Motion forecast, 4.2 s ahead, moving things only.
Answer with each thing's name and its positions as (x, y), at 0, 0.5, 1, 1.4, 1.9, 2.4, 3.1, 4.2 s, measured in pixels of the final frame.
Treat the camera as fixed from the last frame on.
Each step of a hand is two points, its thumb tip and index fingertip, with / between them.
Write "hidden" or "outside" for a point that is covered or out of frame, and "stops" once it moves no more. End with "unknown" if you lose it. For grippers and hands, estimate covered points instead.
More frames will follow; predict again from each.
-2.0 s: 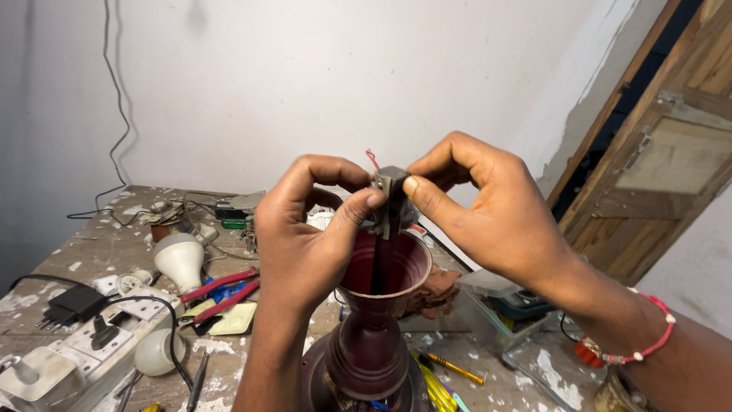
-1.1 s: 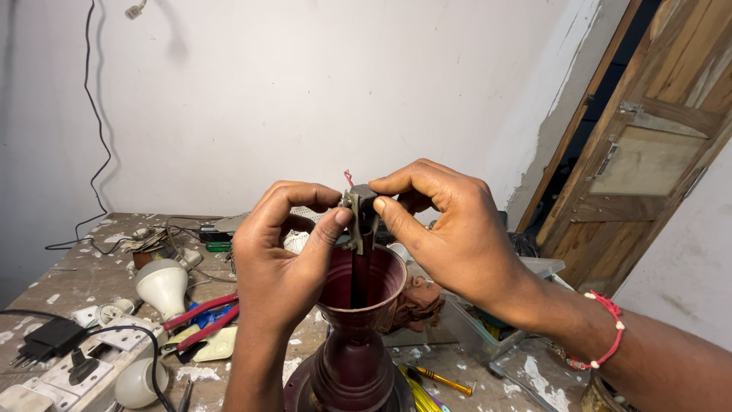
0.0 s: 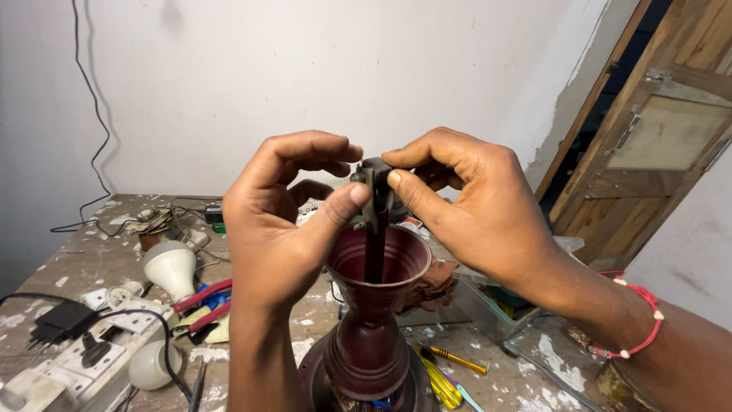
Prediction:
maroon ceiling fan motor with downrod and canopies: (371, 317) (375, 301) (384, 303) (382, 304) (387, 301) (388, 298) (379, 293) (392, 289)
small steel hex nut: (358, 176) (354, 174) (354, 170) (352, 172) (345, 170) (356, 163) (354, 162) (374, 160)
left hand: (365, 191)/(339, 152) (351, 183)/(338, 164) (356, 173)/(340, 183) (358, 179)/(344, 172) (350, 172)/(337, 167) (355, 165)/(343, 160) (352, 164)/(338, 177) (372, 159)/(358, 170)
right hand: (394, 182)/(386, 164) (388, 176)/(383, 160) (392, 175)/(386, 160) (390, 174)/(387, 159) (385, 171)/(384, 155) (393, 171)/(392, 156) (387, 172)/(384, 155) (404, 171)/(400, 155)

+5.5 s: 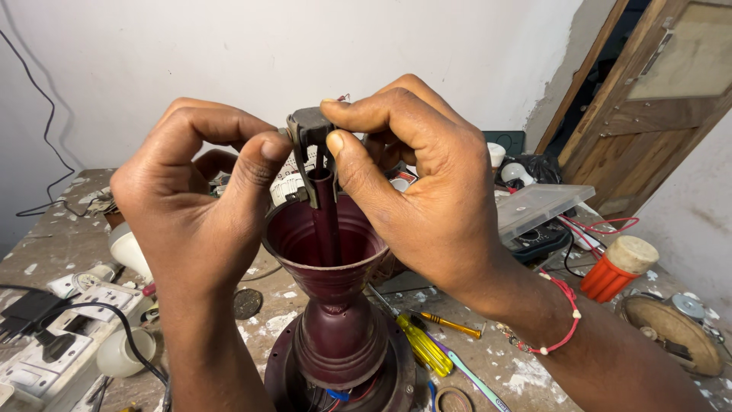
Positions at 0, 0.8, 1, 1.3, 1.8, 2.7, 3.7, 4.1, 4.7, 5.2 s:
maroon ceiling fan motor with downrod and canopies: (335, 302) (339, 298) (338, 297) (338, 297) (338, 294) (337, 301) (379, 306) (420, 316) (432, 318) (425, 354)
small steel hex nut: (285, 134) (295, 122) (291, 122) (295, 114) (295, 114) (272, 123) (367, 117) (393, 126) (433, 140) (433, 140)
left hand: (282, 125)/(266, 133) (294, 124)/(267, 121) (285, 113)/(254, 123) (277, 111)/(255, 125) (288, 107)/(260, 113) (282, 110)/(254, 120) (377, 116)/(365, 130) (477, 140)/(473, 144) (493, 235)/(525, 152) outside
right hand: (334, 141)/(333, 125) (353, 139)/(346, 113) (339, 129)/(337, 110) (335, 122)/(331, 101) (341, 124)/(336, 101) (329, 130)/(326, 114) (436, 136)/(429, 111) (533, 148)/(530, 128) (550, 139)/(526, 123) (544, 210)/(529, 170)

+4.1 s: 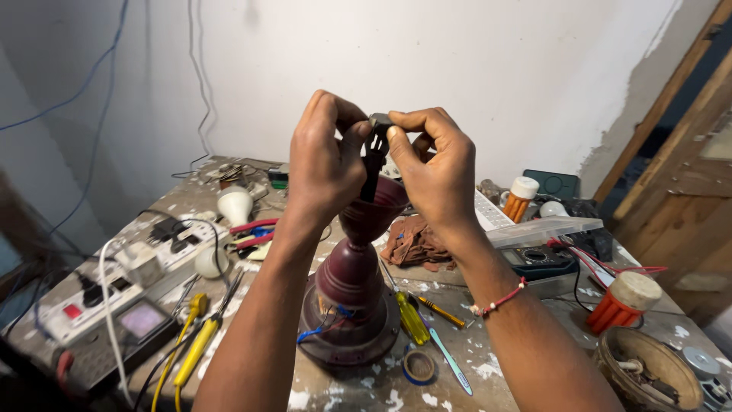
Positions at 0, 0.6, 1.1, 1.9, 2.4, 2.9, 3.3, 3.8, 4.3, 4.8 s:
maroon ceiling fan motor with downrod and canopies: (358, 244) (365, 246) (352, 257) (351, 271) (345, 262) stops
small steel hex nut: hidden hidden hidden hidden hidden hidden (277, 285) (318, 263) (350, 246) (344, 247)
left hand: (364, 125)/(353, 124) (347, 161)/(358, 123) (190, 267)/(188, 248) (255, 321)/(249, 313) (267, 317)/(256, 305) (271, 303)/(262, 298) (269, 292)/(268, 282) (313, 267)/(308, 258) (349, 252)/(329, 238) (343, 257)/(330, 242)
right hand: (392, 132)/(392, 122) (394, 127)/(387, 119) (366, 151)/(357, 131) (368, 224)/(373, 177) (398, 189)/(405, 143) (406, 183)/(406, 152) (393, 184)/(396, 169) (323, 271)/(320, 250) (363, 243)/(356, 240) (370, 247)/(355, 243)

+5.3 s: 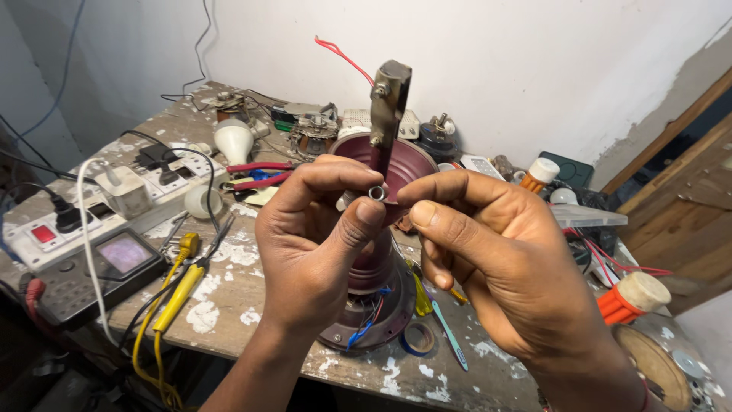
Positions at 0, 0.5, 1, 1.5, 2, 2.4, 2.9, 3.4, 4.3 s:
maroon ceiling fan motor with downrod and canopies: (368, 231) (368, 231) (368, 231) (380, 215) (384, 219) (381, 219) (381, 215) (368, 213) (366, 226)
small steel hex nut: (376, 192) (386, 204) (449, 121) (426, 116) hidden hidden hidden hidden hidden
left hand: (373, 206)/(369, 184) (385, 218)/(372, 190) (389, 117)/(362, 111) (397, 118)/(385, 116) (414, 117)/(393, 117) (414, 111)/(389, 128) (400, 114)/(378, 118) (383, 107)/(370, 105) (373, 112)/(358, 128)
right hand: (429, 212)/(409, 200) (412, 204)/(395, 204) (471, 138)/(458, 121) (441, 119)/(427, 118) (423, 120)/(406, 119) (427, 120)/(412, 123) (429, 117)/(420, 132) (421, 118)/(412, 121) (413, 131)/(403, 135)

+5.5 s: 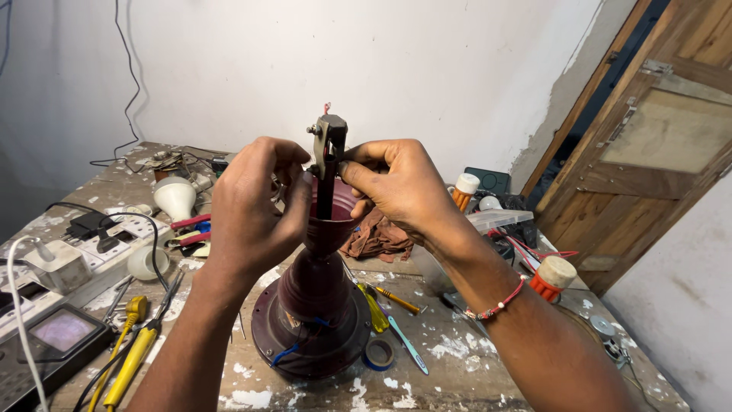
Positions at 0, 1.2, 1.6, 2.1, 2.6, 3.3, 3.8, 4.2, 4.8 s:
maroon ceiling fan motor with downrod and canopies: (320, 254) (338, 230) (338, 223) (328, 221) (322, 229) (316, 234) (314, 238) (311, 242) (306, 250)
small steel hex nut: (312, 169) hidden (324, 151) hidden hidden hidden (305, 157) hidden hidden
left hand: (303, 177)/(297, 164) (323, 154)/(311, 156) (323, 157)/(311, 149) (314, 139)/(296, 161) (303, 141)/(284, 161) (300, 154)/(285, 153) (303, 164)/(290, 149) (297, 149)/(280, 167) (285, 155)/(270, 174)
right hand: (342, 169)/(337, 176) (348, 154)/(339, 157) (348, 146)/(341, 158) (341, 145)/(332, 153) (336, 154)/(329, 159) (333, 153)/(326, 156) (332, 156)/(327, 160) (327, 158)/(320, 163) (317, 164)/(310, 166)

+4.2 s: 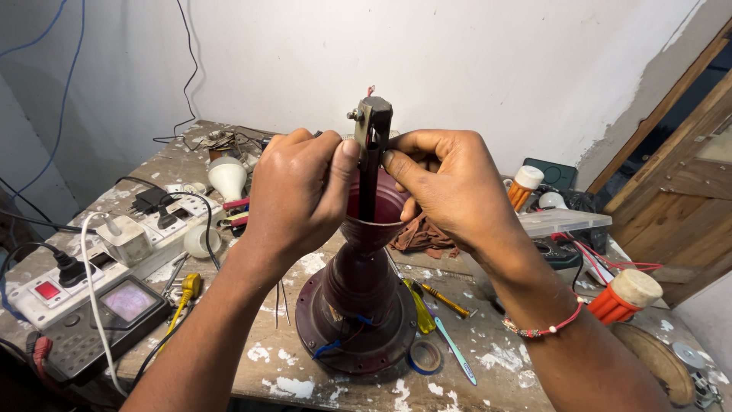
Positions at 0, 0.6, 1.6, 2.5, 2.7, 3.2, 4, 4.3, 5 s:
maroon ceiling fan motor with downrod and canopies: (364, 251) (358, 260) (366, 260) (369, 253) (370, 256) (368, 253) (366, 259) (362, 262) (348, 265)
left hand: (354, 147)/(334, 166) (340, 153)/(322, 173) (349, 167)/(336, 167) (348, 171)/(337, 157) (345, 171)/(335, 171) (343, 144)/(333, 169) (358, 157)/(348, 162) (352, 158)/(346, 161) (308, 179)/(309, 168)
right hand: (386, 157)/(377, 161) (375, 164)/(366, 165) (385, 165)/(375, 171) (385, 161)/(374, 164) (386, 165)/(376, 170) (386, 158)/(374, 156) (392, 167)/(395, 161) (381, 178)/(374, 162) (355, 178)/(355, 165)

